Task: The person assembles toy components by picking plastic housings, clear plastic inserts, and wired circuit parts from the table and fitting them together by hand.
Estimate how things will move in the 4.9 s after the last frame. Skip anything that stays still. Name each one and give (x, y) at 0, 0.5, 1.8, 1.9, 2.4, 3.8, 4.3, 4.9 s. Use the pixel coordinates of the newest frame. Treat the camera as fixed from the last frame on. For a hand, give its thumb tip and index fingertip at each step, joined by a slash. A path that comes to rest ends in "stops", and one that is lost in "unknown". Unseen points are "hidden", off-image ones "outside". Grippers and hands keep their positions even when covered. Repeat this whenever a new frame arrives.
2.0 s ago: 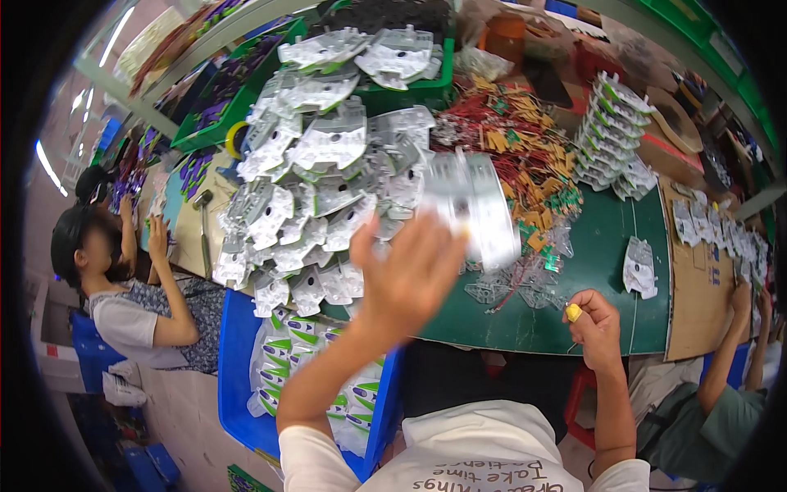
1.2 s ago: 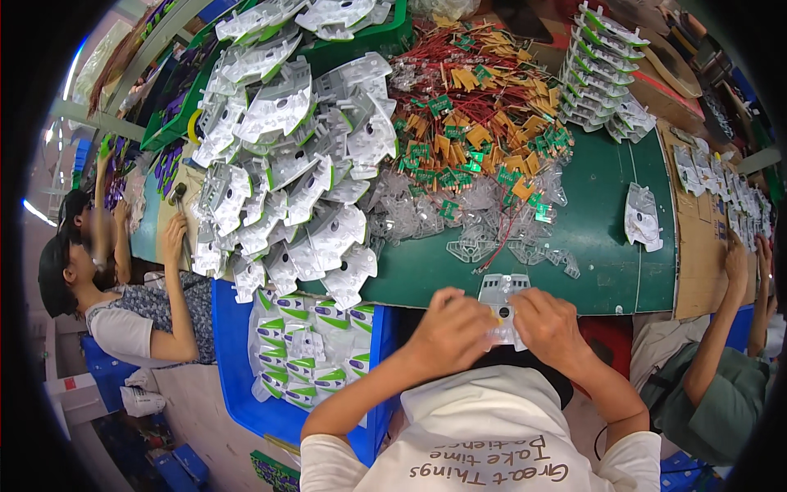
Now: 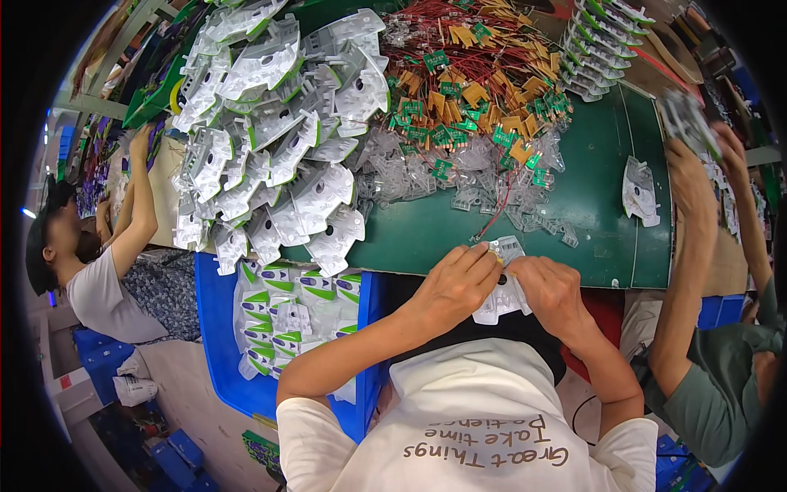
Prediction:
white and green plastic housing: (502, 280) (509, 273) (597, 231) (605, 222) (643, 192) stops
left hand: (482, 285)/(496, 265) (490, 275)/(506, 247) (471, 257)/(482, 239) (469, 261)/(480, 242) (472, 278)/(479, 262) (477, 291)/(479, 281) (463, 291)/(468, 282) (444, 269)/(447, 256)
right hand: (523, 279)/(519, 271) (522, 299)/(523, 270) (614, 256)/(618, 250) (621, 251)/(624, 245) (651, 241)/(654, 236) (593, 21)/outside outside outside

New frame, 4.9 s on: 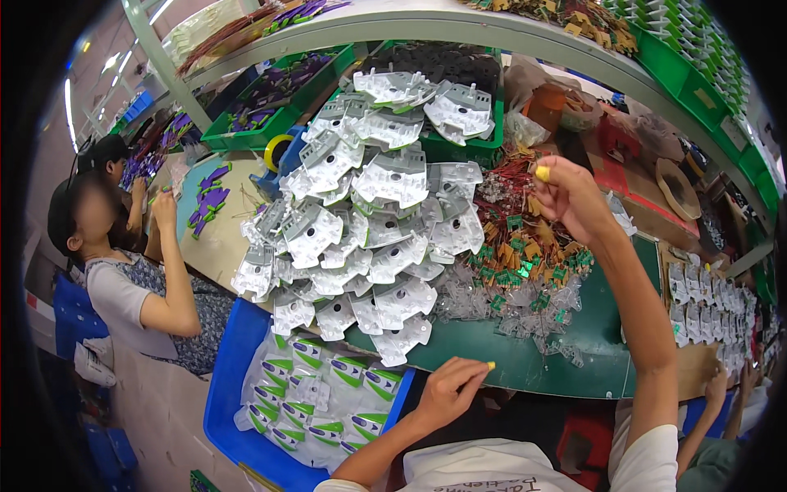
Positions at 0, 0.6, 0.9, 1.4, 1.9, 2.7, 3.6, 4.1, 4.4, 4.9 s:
white and green plastic housing: (393, 86) (393, 86) (393, 86) (393, 86) (398, 89) (481, 364) (487, 384) (493, 375) (503, 375) (506, 375)
left hand: (482, 375)/(487, 366) (473, 330)/(474, 318) (474, 335)/(473, 319) (452, 333)/(466, 318) (366, 116)/(391, 85) (474, 393)/(489, 379) (513, 335)/(510, 321) (463, 345)/(478, 322) (483, 351)/(480, 341) (473, 372)/(482, 359)
right hand: (544, 170)/(537, 173) (521, 338)/(514, 328) (495, 337)/(494, 324) (473, 338)/(471, 333) outside (541, 381)/(543, 375) (504, 380)/(501, 369) (511, 384)/(503, 369) (522, 384)/(515, 369) (521, 383)/(514, 367)

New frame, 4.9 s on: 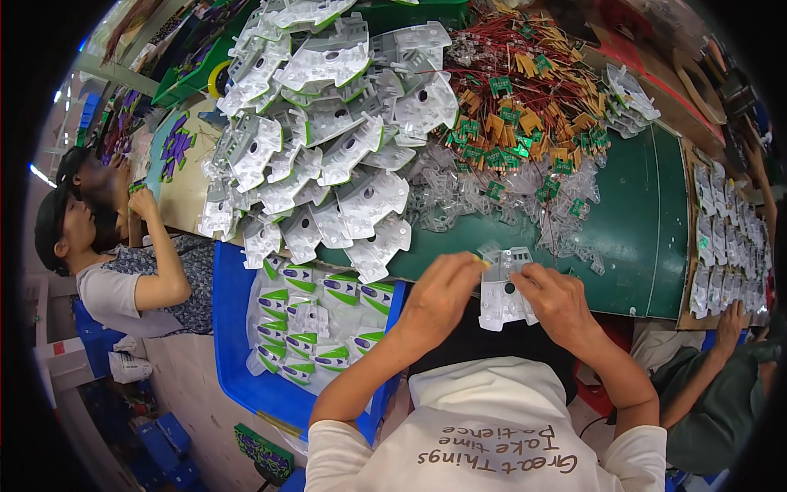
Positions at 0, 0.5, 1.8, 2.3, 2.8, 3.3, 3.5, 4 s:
white and green plastic housing: (508, 288) (510, 287) (517, 288) (518, 288) (627, 88) (638, 81) stops
clear plastic insert: (488, 252) (507, 262) hidden hidden hidden hidden hidden hidden
left hand: (471, 281)/(480, 265) (493, 293)/(505, 272) (501, 288)/(526, 247) (495, 282)/(523, 248) outside/(615, 337) outside/(686, 174) outside/(723, 180) (602, 465)/(639, 258)
right hand: (530, 293)/(520, 274) (527, 288)/(525, 281) (538, 318)/(530, 306) (546, 304)/(553, 290) (658, 108)/(660, 101) (650, 131)/(652, 115) (589, 187)/(590, 179) (578, 236)/(578, 227)

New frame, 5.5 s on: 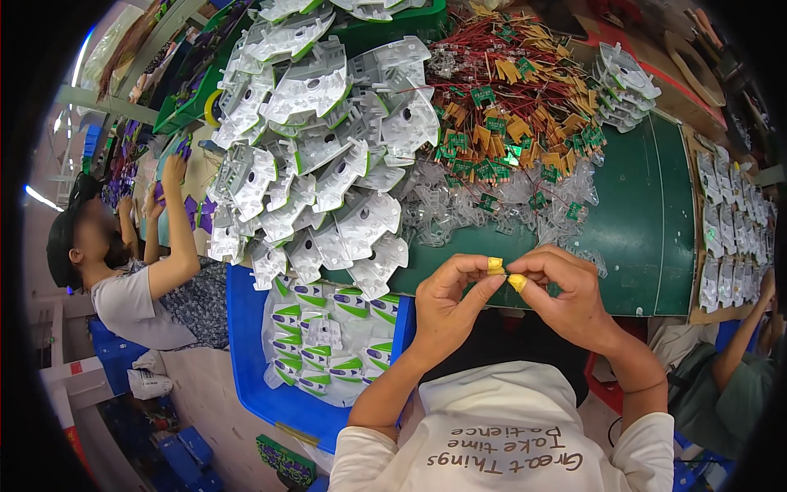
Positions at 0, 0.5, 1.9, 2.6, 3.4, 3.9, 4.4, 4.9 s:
white and green plastic housing: (226, 237) (226, 237) (228, 218) (231, 244) (489, 291) (487, 292) (495, 299) (499, 301)
left hand: (496, 280)/(492, 265) (484, 303)/(482, 281) (236, 241)/(226, 229) (241, 262)/(218, 241) (482, 333)/(488, 304) (466, 242)/(479, 222) (442, 285)/(442, 272) (445, 301)/(458, 278)
right hand: (526, 280)/(519, 268) (494, 300)/(482, 293) (418, 325)/(410, 316) (503, 314)/(506, 312) (513, 295)/(516, 284) (511, 300)/(506, 287) (523, 304)/(515, 292) (525, 301)/(515, 288)

